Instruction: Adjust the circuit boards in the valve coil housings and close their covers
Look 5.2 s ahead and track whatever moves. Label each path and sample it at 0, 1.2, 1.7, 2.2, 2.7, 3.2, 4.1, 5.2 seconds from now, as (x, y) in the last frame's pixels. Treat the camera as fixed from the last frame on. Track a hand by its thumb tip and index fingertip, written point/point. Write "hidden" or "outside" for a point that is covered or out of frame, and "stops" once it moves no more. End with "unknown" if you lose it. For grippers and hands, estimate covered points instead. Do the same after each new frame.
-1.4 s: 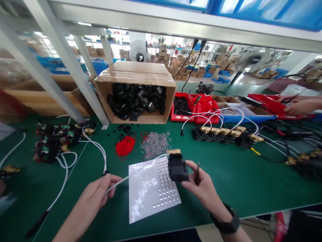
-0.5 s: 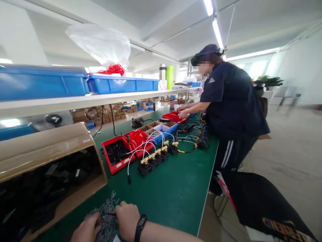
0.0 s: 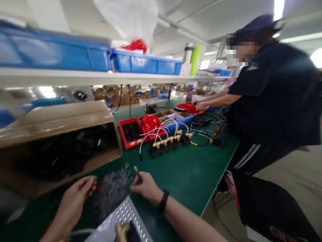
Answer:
black valve actuator with brass fitting and white cable: (126, 233) hidden hidden outside outside outside outside (120, 241)
black tweezers: (138, 175) hidden hidden hidden (148, 186) (142, 183) outside hidden
right hand: (133, 191)/(133, 187) (136, 234)/(128, 226) unknown

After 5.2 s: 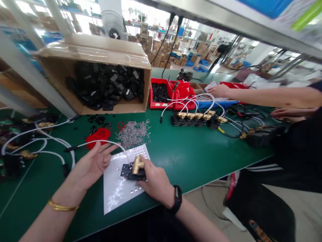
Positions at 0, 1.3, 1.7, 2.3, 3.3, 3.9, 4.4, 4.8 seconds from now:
black valve actuator with brass fitting and white cable: (134, 169) hidden hidden (211, 137) stops
black valve actuator with brass fitting and white cable: hidden outside (24, 181) (94, 185) (111, 183) (121, 205) (122, 205) (121, 202)
black tweezers: hidden hidden hidden (119, 175) (141, 173) (153, 172) stops
left hand: (103, 147)/(109, 147) outside unknown

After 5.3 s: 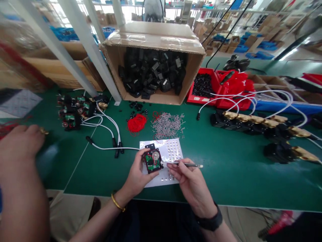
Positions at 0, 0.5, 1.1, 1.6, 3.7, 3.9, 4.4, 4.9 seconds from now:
black valve actuator with brass fitting and white cable: (152, 159) (154, 158) (154, 158) (155, 158) (153, 155) (153, 156) (160, 158) (161, 161)
black plastic housing cover: hidden hidden hidden hidden (209, 150) (212, 167) (181, 155) (162, 162)
black tweezers: (185, 165) (177, 162) (177, 160) (177, 160) (222, 151) hidden hidden hidden
left hand: (157, 172)/(148, 151) (158, 172)/(149, 149) (159, 172)/(149, 149) (158, 170)/(149, 147) (152, 158)/(148, 146) (155, 160)/(151, 147) (164, 169)/(165, 152) (163, 170)/(161, 146)
right hand: (180, 163)/(181, 164) (170, 160)/(172, 160) (168, 159)/(170, 159) (167, 158)/(170, 159) (208, 156)/(216, 146) (211, 173)/(216, 156) (185, 147)/(174, 148) (163, 162)/(162, 148)

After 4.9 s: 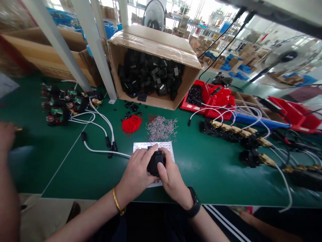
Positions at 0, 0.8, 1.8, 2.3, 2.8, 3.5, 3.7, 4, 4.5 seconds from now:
black valve actuator with brass fitting and white cable: (155, 162) (146, 159) (159, 162) (159, 162) (157, 164) stops
black plastic housing cover: (157, 163) (148, 160) hidden hidden hidden hidden hidden hidden hidden
black tweezers: hidden hidden (182, 129) (183, 128) (178, 157) (177, 161) (172, 165) (167, 169) (168, 175)
left hand: (157, 171)/(157, 147) (145, 155)/(145, 143) (162, 125)/(163, 124) (167, 123)/(163, 127) (144, 175)/(135, 174) (143, 154)/(142, 150) (147, 153)/(147, 151) (146, 155)/(152, 157) (147, 156)/(153, 158)

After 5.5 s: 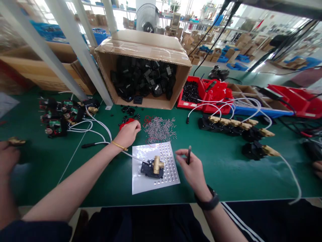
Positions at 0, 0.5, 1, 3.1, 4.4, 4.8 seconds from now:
black valve actuator with brass fitting and white cable: hidden hidden hidden outside (144, 167) (146, 180)
black tweezers: (189, 155) (170, 185) (167, 196) (202, 163) (173, 169) (182, 176)
left hand: (139, 133)/(140, 134) (141, 181)/(143, 182) (147, 176)/(145, 180) outside (152, 178)/(146, 158) (153, 196)/(151, 166)
right hand: (177, 155)/(177, 153) (166, 181)/(164, 182) (168, 187)/(161, 181) (188, 163)/(188, 158) (170, 166)/(160, 170) (177, 172)/(175, 175)

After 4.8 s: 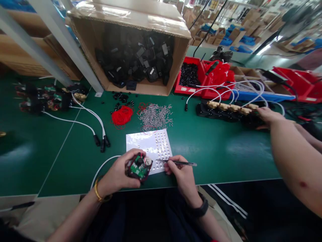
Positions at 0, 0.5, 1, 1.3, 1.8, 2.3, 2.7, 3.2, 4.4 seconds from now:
black valve actuator with brass fitting and white cable: (139, 167) (146, 184) (144, 182) (139, 154) (140, 150) (141, 150) (141, 150) stops
black tweezers: (177, 162) (177, 163) (177, 163) (180, 161) (162, 154) (165, 154) (164, 153) (163, 152) (163, 150)
left hand: (145, 183)/(145, 154) (146, 204)/(157, 161) (144, 204)/(153, 168) (143, 167)/(136, 144) (145, 161)/(138, 143) (146, 159)/(139, 143) (146, 159)/(138, 143) (145, 159)/(137, 144) (144, 157)/(134, 145)
right hand: (172, 159)/(170, 161) (167, 160)/(168, 163) (167, 160)/(169, 161) (172, 158)/(174, 158) (157, 151)/(160, 152) (157, 151)/(160, 152) (156, 151)/(158, 151) (156, 150)/(158, 151) (153, 147)/(155, 148)

